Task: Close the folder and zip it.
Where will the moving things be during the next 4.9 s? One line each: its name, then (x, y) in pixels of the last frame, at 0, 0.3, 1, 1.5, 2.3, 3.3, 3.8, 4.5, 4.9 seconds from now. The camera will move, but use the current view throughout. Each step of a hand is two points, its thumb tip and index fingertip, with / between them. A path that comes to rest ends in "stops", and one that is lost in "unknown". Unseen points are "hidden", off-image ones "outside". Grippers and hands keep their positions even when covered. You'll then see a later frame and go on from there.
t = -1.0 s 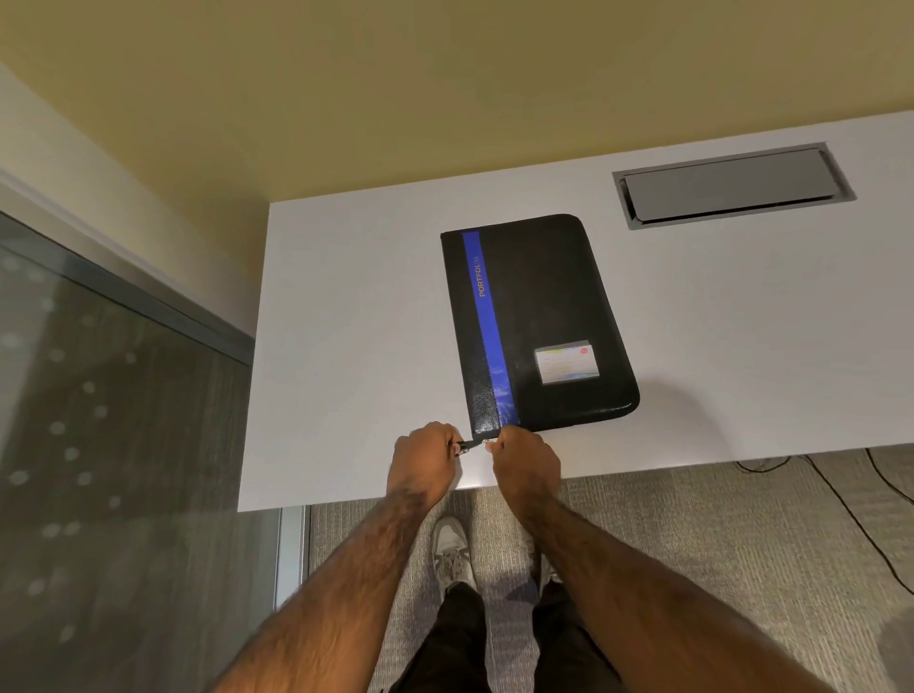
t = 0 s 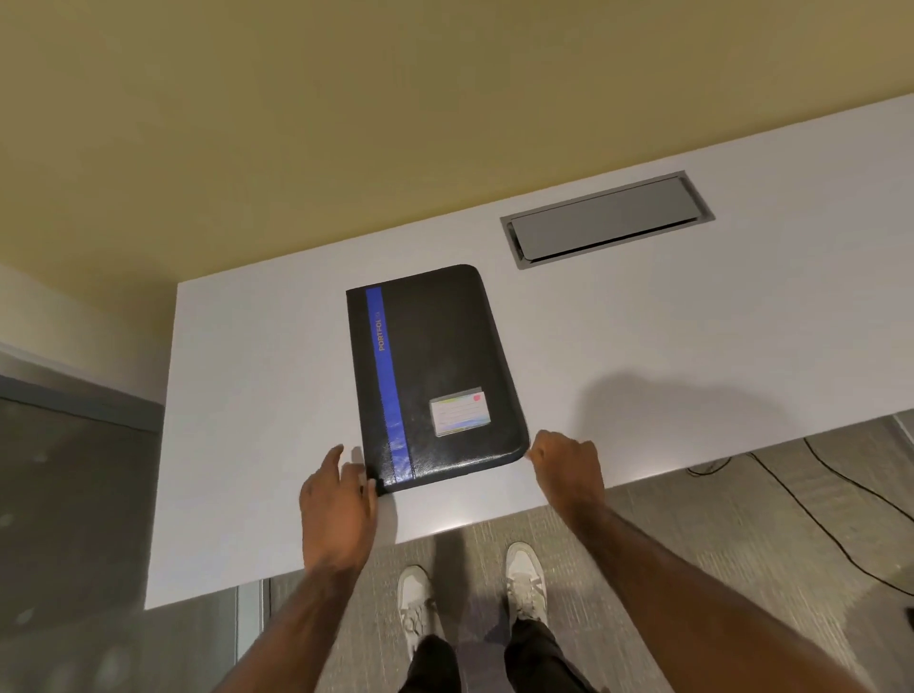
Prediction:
left hand: (370, 487)/(364, 471) (523, 458)/(484, 400) (517, 454)/(488, 405) (509, 457)/(493, 406) (525, 446)/(501, 399) (453, 306)/(452, 298) (495, 286)/(487, 277) (484, 267)/(481, 257) (485, 266)/(477, 255)
right hand: (529, 458)/(536, 457) (526, 456)/(532, 456) (537, 427)/(538, 414) (527, 414)/(531, 408) (507, 339)/(512, 329) (494, 308)/(494, 316) (488, 317)/(484, 314) (489, 315)/(486, 313) (494, 277)/(482, 284)

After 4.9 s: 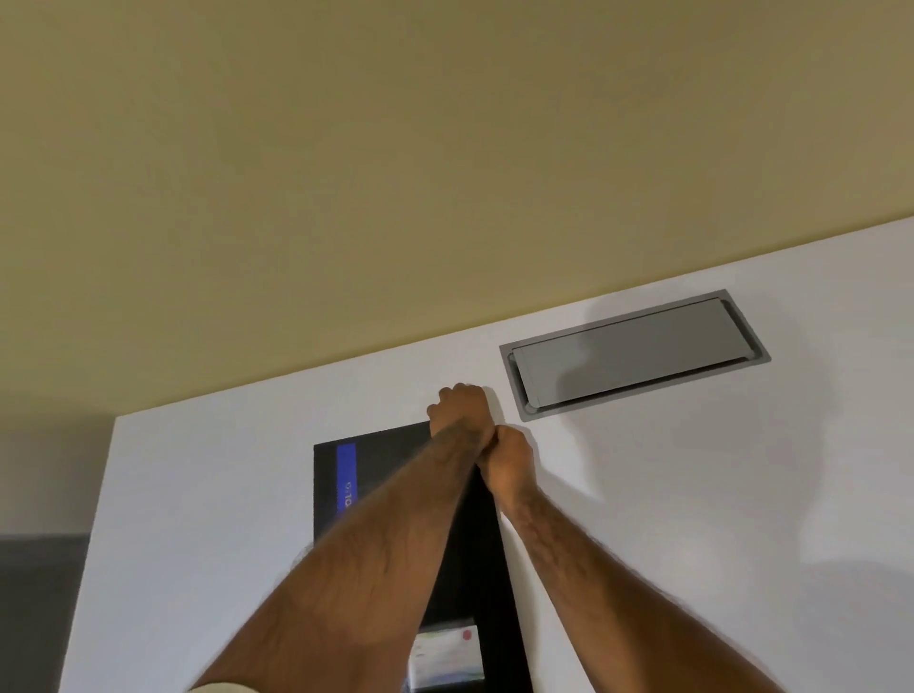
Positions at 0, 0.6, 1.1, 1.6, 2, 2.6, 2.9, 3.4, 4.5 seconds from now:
black portfolio folder with blue stripe: (417, 572) (419, 568) (414, 570) (411, 570) (410, 573) (410, 567) (425, 517) (438, 467) (439, 464)
left hand: (478, 420)/(470, 400) (403, 411)/(387, 406) (313, 434)/(309, 441) (300, 445)/(294, 443) (311, 469)/(317, 489) (328, 573)/(332, 557) (342, 517)/(342, 505) (352, 469)/(350, 460) (396, 481)/(370, 441)
right hand: (489, 443)/(473, 457) (471, 447)/(477, 451) (473, 449)/(485, 455) (474, 448)/(474, 449) (470, 464)/(477, 464) (491, 556)/(485, 521) (514, 501)/(503, 468) (511, 437)/(501, 415) (475, 452)/(490, 412)

